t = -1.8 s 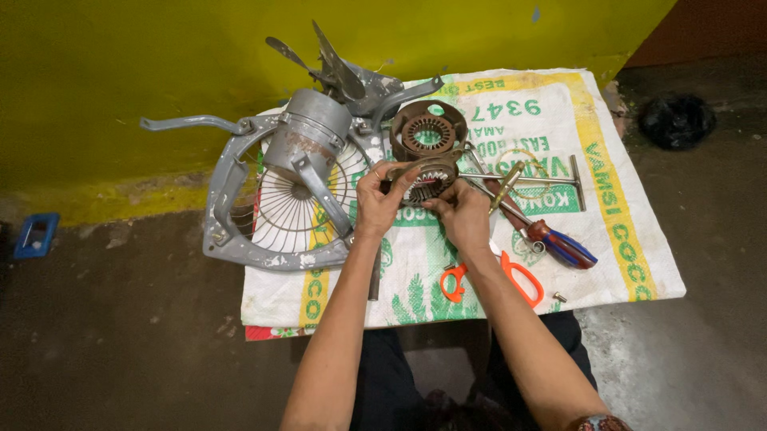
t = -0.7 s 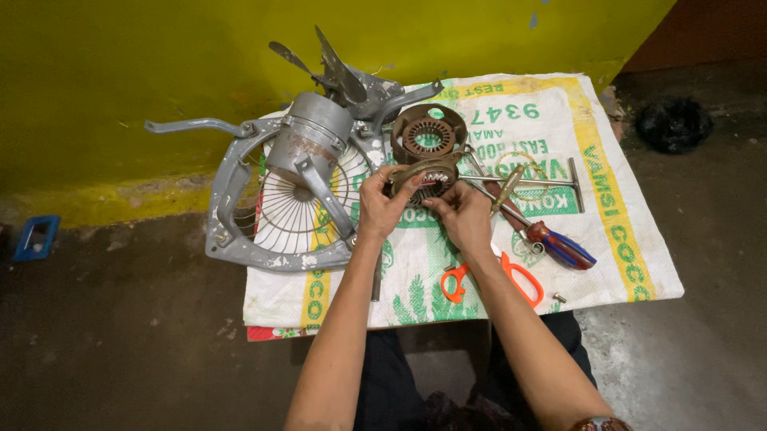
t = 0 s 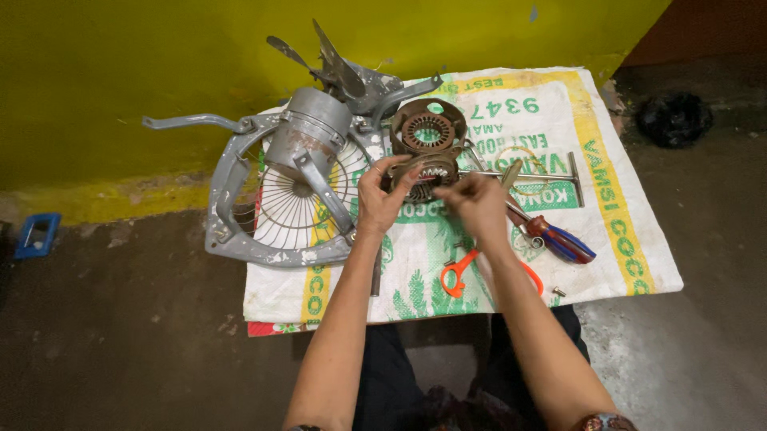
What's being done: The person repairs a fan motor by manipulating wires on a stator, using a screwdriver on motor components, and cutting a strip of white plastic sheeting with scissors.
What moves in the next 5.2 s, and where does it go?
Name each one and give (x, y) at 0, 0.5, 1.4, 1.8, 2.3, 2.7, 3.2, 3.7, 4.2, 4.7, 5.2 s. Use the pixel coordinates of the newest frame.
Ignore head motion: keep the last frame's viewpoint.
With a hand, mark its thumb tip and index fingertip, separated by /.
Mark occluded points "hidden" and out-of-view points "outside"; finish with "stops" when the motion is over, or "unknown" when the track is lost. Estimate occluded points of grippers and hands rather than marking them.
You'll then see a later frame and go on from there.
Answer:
orange-handled scissors: (483, 261) (487, 244) (466, 256) (472, 246) (472, 255) stops
small white insulation strip: hidden hidden (456, 250) (466, 241) (450, 218) (445, 218) (447, 217) (449, 216) (437, 209) (431, 209) (432, 215)
brass-coloured thin blade tool: (511, 175) (505, 180) (492, 195) (491, 194) (491, 195) (489, 194) (492, 194) (492, 196) (495, 182) stops
left hand: (418, 170)/(408, 157) (481, 267)/(466, 239) (453, 256)/(439, 251) (463, 239)/(450, 232) (453, 222)/(451, 219) (452, 219)/(447, 220) (452, 219)/(447, 220) (451, 222)/(448, 213) (438, 212)/(440, 210) (433, 214)/(432, 206) (436, 216)/(430, 216)
right hand: (440, 193)/(452, 197) (491, 199)/(493, 198) (476, 218)/(489, 181) (483, 214)/(490, 183) (484, 221)/(490, 199) (482, 213)/(490, 203) (487, 221)/(496, 209) (484, 222)/(485, 214) (445, 212)/(448, 206) (441, 219)/(443, 212) (442, 221)/(443, 215)

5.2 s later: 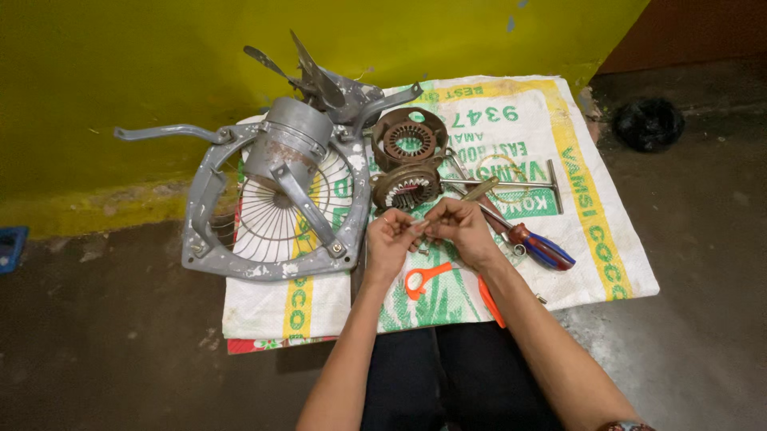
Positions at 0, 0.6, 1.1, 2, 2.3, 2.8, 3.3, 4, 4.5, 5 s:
small white insulation strip: (418, 223) (420, 217) (420, 218) (443, 200) (433, 199) stops
left hand: (422, 224)/(416, 224) (421, 222)/(414, 227) (423, 219)/(418, 229) (447, 199)/(442, 200) (437, 201)/(431, 200) stops
right hand: (428, 229)/(429, 223) (423, 229)/(428, 224) (423, 230)/(427, 219) (445, 205)/(444, 201) stops

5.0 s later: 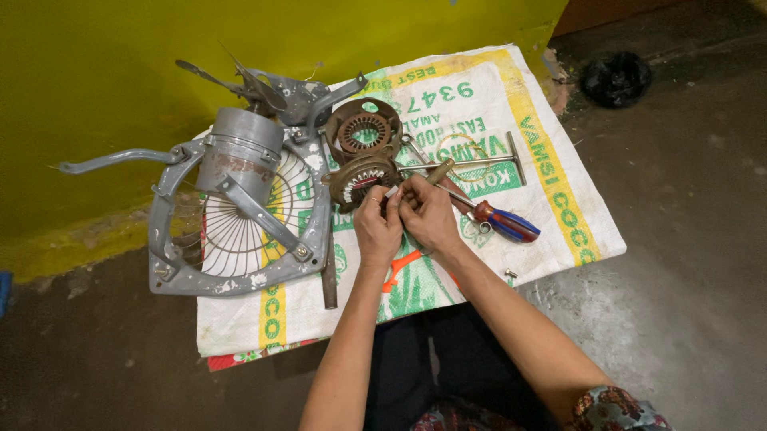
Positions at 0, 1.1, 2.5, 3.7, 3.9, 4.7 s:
white plastic sheet: hidden hidden (417, 188) (399, 179) (405, 174) (355, 115)
small white insulation strip: (392, 190) (415, 284) (358, 209) hidden hidden (399, 212)
left hand: (396, 191)/(391, 195) (417, 287)/(410, 288) (367, 212)/(364, 214) (395, 220)/(360, 183) (391, 226)/(381, 210) (368, 175)/(371, 180)
right hand: (402, 199)/(404, 197) (593, 162)/(609, 133) (423, 190)/(416, 173) (397, 194)/(402, 190) (405, 168)/(411, 165) (402, 209)/(402, 208)

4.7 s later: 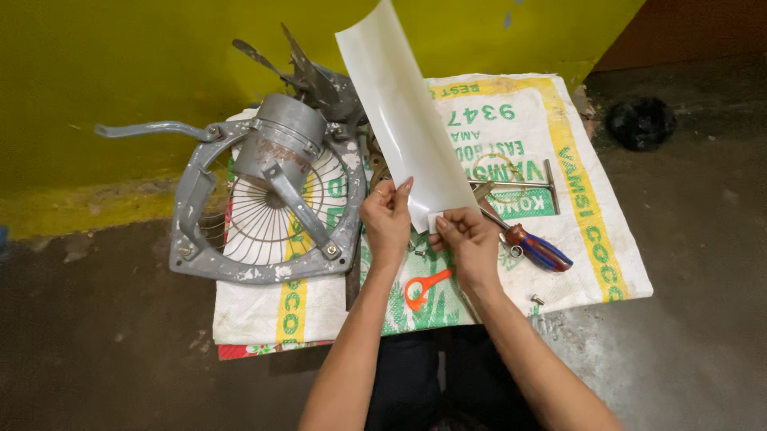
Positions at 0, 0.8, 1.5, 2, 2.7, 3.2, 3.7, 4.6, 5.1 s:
white plastic sheet: (405, 120) (413, 115) (414, 115) (422, 115) (412, 124) (406, 124) stops
left hand: (409, 181)/(410, 186) (424, 197)/(421, 197) (418, 213)/(420, 214) (417, 216)/(417, 214) (417, 215)/(415, 211) (420, 218)/(418, 214) stops
right hand: (437, 220)/(436, 219) (427, 213)/(429, 217) (424, 214)/(426, 220) (429, 218)/(428, 219) (434, 219)/(438, 237) (431, 216)/(442, 219) (433, 215)/(442, 220) stops

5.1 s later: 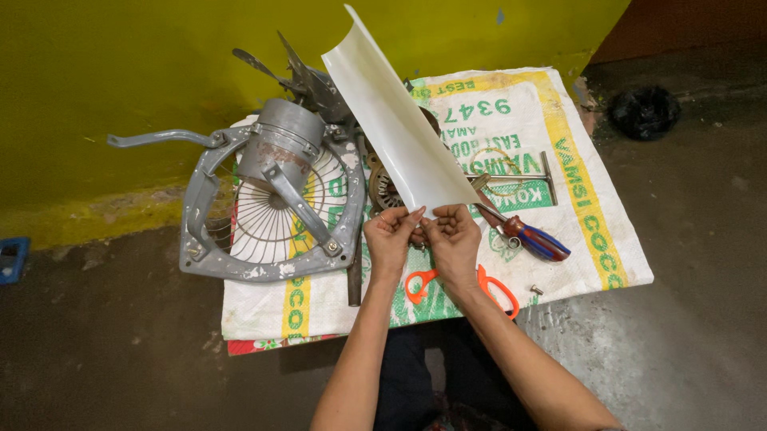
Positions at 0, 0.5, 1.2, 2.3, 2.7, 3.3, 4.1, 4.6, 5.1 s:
orange-handled scissors: (449, 274) (449, 274) (460, 256) (433, 194) (441, 200) (461, 248) stops
white plastic sheet: (395, 120) (390, 119) (378, 112) (381, 99) (387, 102) (386, 107) (408, 110) (405, 115) (409, 118)
left hand: (419, 212)/(419, 212) (414, 209)/(413, 211) (406, 200)/(405, 206) (412, 182)/(411, 187) (413, 186)/(411, 189) (415, 187)/(411, 189) (425, 195)/(422, 197) stops
right hand: (425, 217)/(433, 215) (436, 225)/(444, 218) (464, 293)/(476, 264) (434, 223)/(446, 200) (441, 246)/(454, 212) (475, 290)/(471, 261) (486, 269)/(464, 258) (487, 268)/(464, 261) (488, 266)/(464, 264)

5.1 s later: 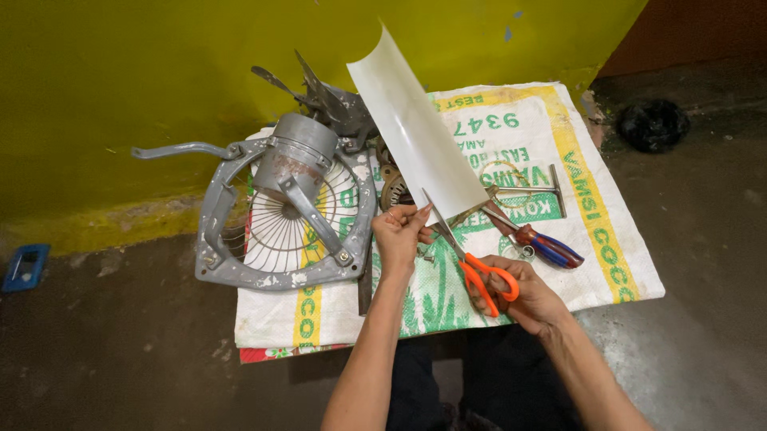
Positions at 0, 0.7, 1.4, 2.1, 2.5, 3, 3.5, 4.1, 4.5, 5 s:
orange-handled scissors: (461, 254) (459, 258) (458, 258) (454, 247) stops
white plastic sheet: (415, 129) (409, 129) (407, 129) (418, 121) (422, 117) (422, 118) (421, 120) (424, 114) (415, 117) (432, 117)
left hand: (428, 208)/(424, 210) (424, 208)/(422, 211) (423, 206)/(420, 211) (425, 201)/(426, 205) (427, 201)/(427, 206) (426, 202)/(427, 207) (425, 201)/(426, 204) (405, 203)/(400, 205) (411, 169)/(410, 174) (417, 175)/(418, 182)
right hand: (493, 275)/(470, 272) (487, 283)/(466, 281) (477, 289)/(465, 276) (470, 280)/(458, 258) (470, 275)/(455, 253) (468, 278)/(456, 253) (466, 276)/(456, 253) (465, 279)/(456, 252) (460, 280)/(456, 263) (467, 277)/(457, 259)

